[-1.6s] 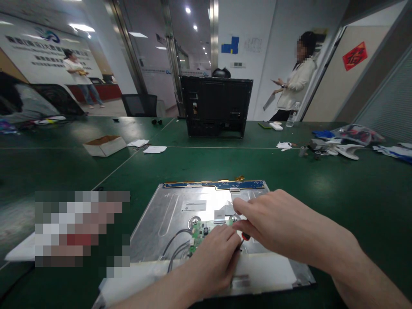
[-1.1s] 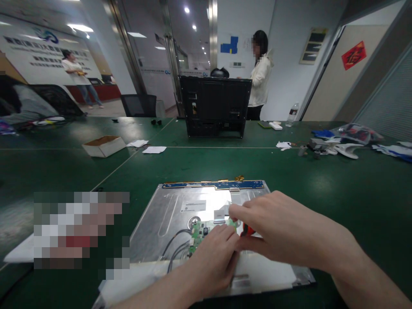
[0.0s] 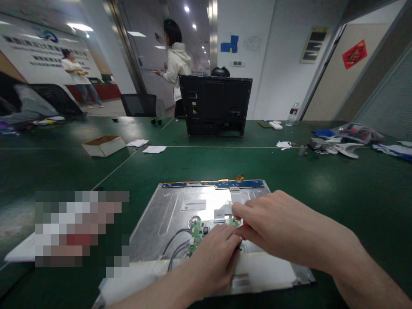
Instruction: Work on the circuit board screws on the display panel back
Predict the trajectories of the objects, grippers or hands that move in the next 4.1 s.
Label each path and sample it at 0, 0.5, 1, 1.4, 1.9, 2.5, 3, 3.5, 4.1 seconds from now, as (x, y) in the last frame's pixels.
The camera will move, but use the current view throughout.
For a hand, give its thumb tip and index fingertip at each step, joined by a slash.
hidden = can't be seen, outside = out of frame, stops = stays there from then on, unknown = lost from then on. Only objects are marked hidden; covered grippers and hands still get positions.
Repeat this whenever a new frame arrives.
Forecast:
right hand: (239, 227)/(242, 225) (239, 233)/(240, 225) (247, 233)/(246, 231) (239, 234)/(250, 234) (242, 244)/(246, 238) (244, 236)/(246, 233) (244, 238)/(241, 233) (249, 238)/(241, 233) (246, 232)/(238, 227)

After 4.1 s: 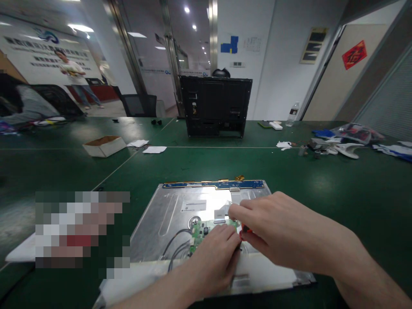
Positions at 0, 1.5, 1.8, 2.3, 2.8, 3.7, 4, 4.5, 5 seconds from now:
right hand: (247, 232)/(238, 228) (245, 235)/(238, 229) (239, 233)/(243, 226) (248, 234)/(243, 230) (244, 230)/(244, 227) (246, 238)/(241, 233) (241, 231)/(246, 232) (239, 239)/(242, 234) (244, 238)/(240, 230)

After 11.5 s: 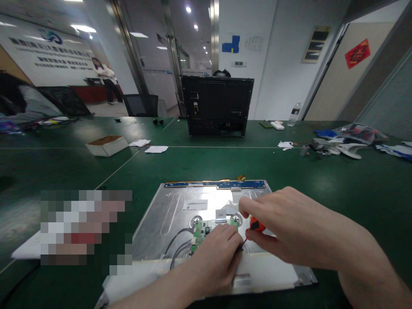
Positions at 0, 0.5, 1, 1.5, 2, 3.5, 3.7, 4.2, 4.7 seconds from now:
orange and black screwdriver: (256, 225) (281, 188) (251, 230) (251, 225) (287, 222) (325, 206) (350, 219) (359, 222) (343, 212)
metal-backed display panel: (206, 237) (206, 237) (212, 240) (222, 239) (259, 229) (339, 212) (341, 212) (348, 211) (360, 211)
left hand: (240, 254)/(246, 250) (230, 246)/(234, 229) (137, 271)/(140, 241) (145, 283)/(150, 246) (200, 271)/(198, 233) (319, 256)/(287, 216) (322, 255)/(290, 214) (327, 254)/(295, 214) (334, 253)/(308, 215)
right hand: (254, 228)/(253, 225) (263, 190)/(271, 194) (247, 225)/(246, 229) (245, 217)/(246, 224) (285, 218)/(278, 217) (314, 206)/(310, 206) (331, 219)/(328, 215) (342, 220)/(342, 227) (330, 208)/(326, 209)

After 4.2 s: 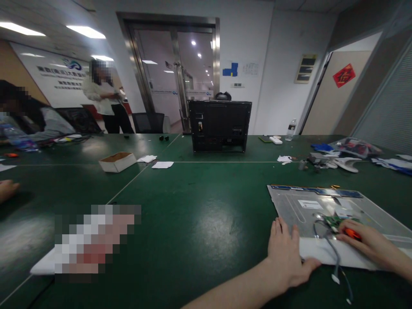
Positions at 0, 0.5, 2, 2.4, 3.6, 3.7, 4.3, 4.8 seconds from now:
orange and black screwdriver: (353, 234) (339, 224) (346, 222) (287, 247) (280, 276) (279, 279) (274, 256) (274, 230)
metal-backed display panel: (340, 223) (351, 223) (363, 207) (332, 229) (224, 259) (220, 258) (215, 257) (215, 257)
left hand: (325, 264)/(295, 226) (331, 263)/(307, 227) outside/(260, 278) (249, 277)/(248, 252) (189, 244)/(196, 222) (186, 242)/(193, 223) (182, 247)/(186, 249) (181, 252)/(188, 249)
right hand: (338, 232)/(340, 239) (327, 221)/(325, 223) (335, 220)/(349, 237) (282, 241)/(288, 245) unknown

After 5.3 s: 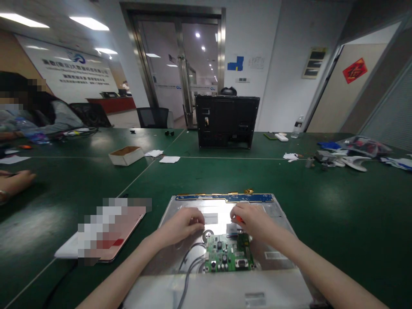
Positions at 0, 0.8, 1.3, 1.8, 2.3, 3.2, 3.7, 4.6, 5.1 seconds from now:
orange and black screwdriver: (239, 220) (229, 219) (243, 221) (258, 240) (259, 243) (263, 246) (263, 241) (265, 239) (285, 222)
left hand: (203, 226)/(203, 231) (184, 262)/(186, 261) (199, 228)/(200, 232) (200, 218)/(205, 218) (203, 235)/(211, 236) (208, 234)/(214, 237) (209, 242)/(214, 236) (212, 260)/(218, 234) (209, 219)/(213, 208)
right hand: (235, 219)/(233, 221) (223, 220)/(218, 218) (235, 221)/(231, 220) (258, 243)/(242, 233) (252, 251)/(243, 241) (254, 246)/(243, 242) (253, 265)/(241, 233) (254, 250)/(242, 230) (287, 204)/(271, 206)

